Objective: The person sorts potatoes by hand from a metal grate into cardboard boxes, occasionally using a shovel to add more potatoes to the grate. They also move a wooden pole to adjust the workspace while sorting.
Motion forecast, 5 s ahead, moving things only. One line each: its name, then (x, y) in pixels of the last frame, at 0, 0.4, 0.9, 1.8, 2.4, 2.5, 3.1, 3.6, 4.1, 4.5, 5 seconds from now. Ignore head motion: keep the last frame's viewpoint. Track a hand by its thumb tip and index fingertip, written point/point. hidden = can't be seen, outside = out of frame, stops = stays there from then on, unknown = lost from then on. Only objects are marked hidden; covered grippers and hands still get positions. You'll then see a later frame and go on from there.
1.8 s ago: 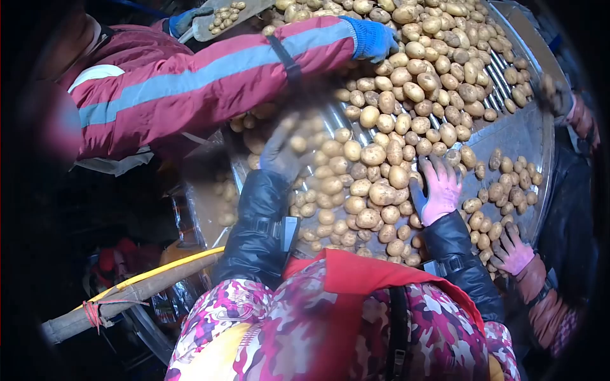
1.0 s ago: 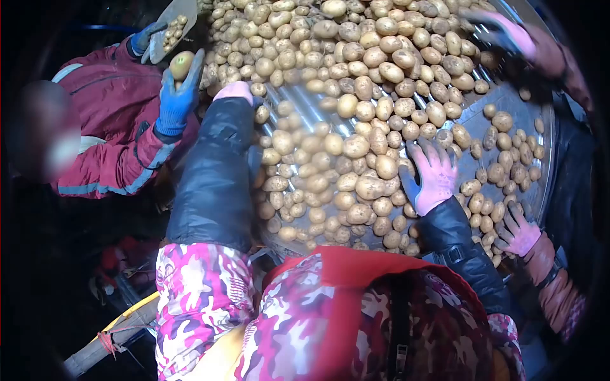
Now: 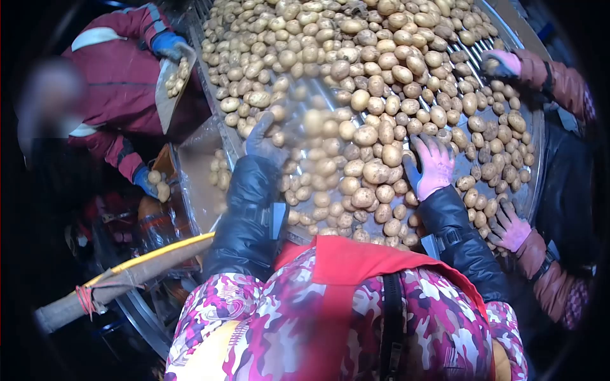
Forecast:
muddy potato: hidden hidden hidden hidden hidden hidden hidden (366, 163) (345, 191) (345, 192) hidden
left hand: (267, 113)/(284, 101) (250, 139)/(281, 128) (302, 178)/(325, 157) (338, 143)/(328, 111) (337, 216)/(341, 206) (339, 199)/(340, 188) (337, 136)/(336, 123) (355, 167)/(355, 157) (351, 167)/(351, 156) (353, 183)/(360, 180) (305, 146)/(302, 138)
right hand: (407, 159)/(415, 137) (407, 158)/(414, 137) (402, 172)/(415, 152) (398, 209)/(404, 186) (404, 201)/(409, 179) (395, 176)/(396, 152) (359, 126)/(355, 118) (372, 152)/(370, 157) (348, 188)/(341, 192) (348, 198)/(346, 210) (450, 264)/(447, 273)

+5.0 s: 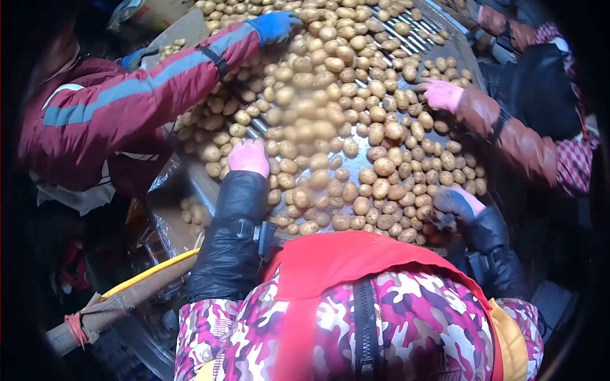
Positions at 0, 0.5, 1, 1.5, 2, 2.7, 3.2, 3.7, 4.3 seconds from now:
handful of small potatoes: hidden hidden hidden hidden hidden (299, 195) (287, 195) (310, 197) (262, 274)
left hand: (263, 151)/(259, 145) (265, 152)/(258, 148) (307, 181)/(307, 173) (345, 162)/(340, 157) (314, 179)/(329, 166) (287, 177)/(302, 166) (289, 194)/(285, 165) (299, 170)/(317, 167) (250, 263)/(262, 252)
right hand: (437, 206)/(437, 217) (450, 258)/(456, 252) (361, 130)/(359, 129) (375, 154)/(374, 141) (344, 137)/(349, 124) (349, 131)/(347, 125) (342, 152)/(344, 133) (321, 189)/(314, 148) (328, 189)/(321, 176)

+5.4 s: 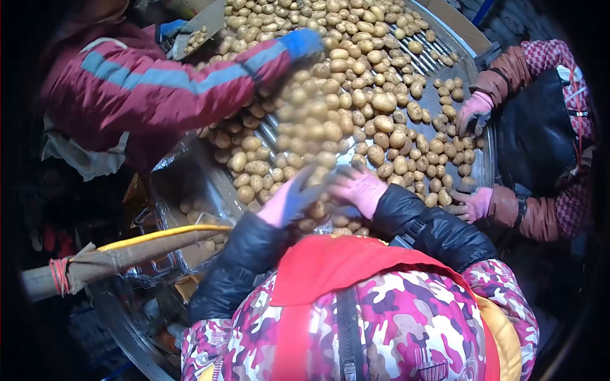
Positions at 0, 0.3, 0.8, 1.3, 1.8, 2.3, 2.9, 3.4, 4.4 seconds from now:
left hand: (316, 193)/(313, 171) (321, 165)/(320, 135) (304, 199)/(302, 170) (301, 202)/(295, 173) (302, 202)/(297, 175) (319, 190)/(325, 175) (300, 187)/(306, 189) (299, 201)/(303, 192) (299, 189)/(307, 188)
right hand: (341, 208)/(332, 188) (379, 154)/(375, 135) (363, 98)/(370, 77) (325, 210)/(319, 191) (365, 142)/(364, 140) (359, 133)/(355, 115) (389, 116)/(382, 102) (385, 119)/(380, 104) (299, 94)/(274, 95)

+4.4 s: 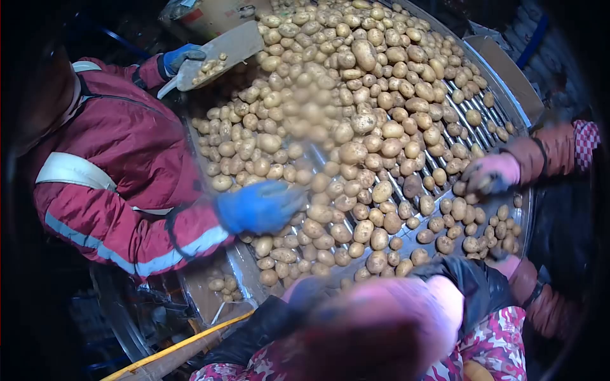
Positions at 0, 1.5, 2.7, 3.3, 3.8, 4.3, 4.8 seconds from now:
right hand: (352, 360)/(323, 338) (402, 158)/(397, 149) (349, 126)/(356, 124) (383, 198)/(392, 192) (360, 133)/(355, 119) (355, 217)/(340, 204) (359, 145)/(363, 134)

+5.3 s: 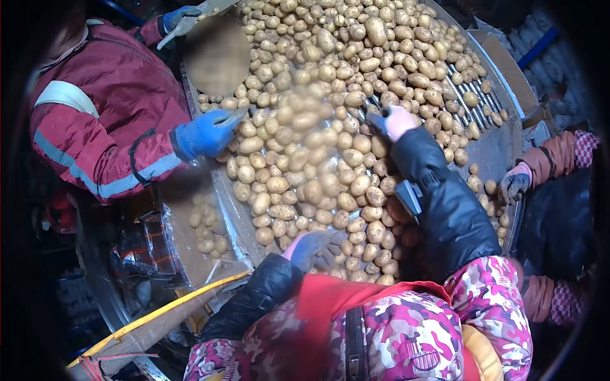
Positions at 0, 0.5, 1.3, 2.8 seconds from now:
handful of small potatoes: (329, 257) (330, 253) (329, 250) (282, 291)
left hand: (327, 238)/(339, 244) (328, 242)/(335, 243) (331, 235)/(334, 246) (279, 282)/(287, 284)
right hand: (366, 115)/(377, 116) (346, 113)/(352, 104) (355, 112)/(355, 110) (376, 182)/(380, 164)

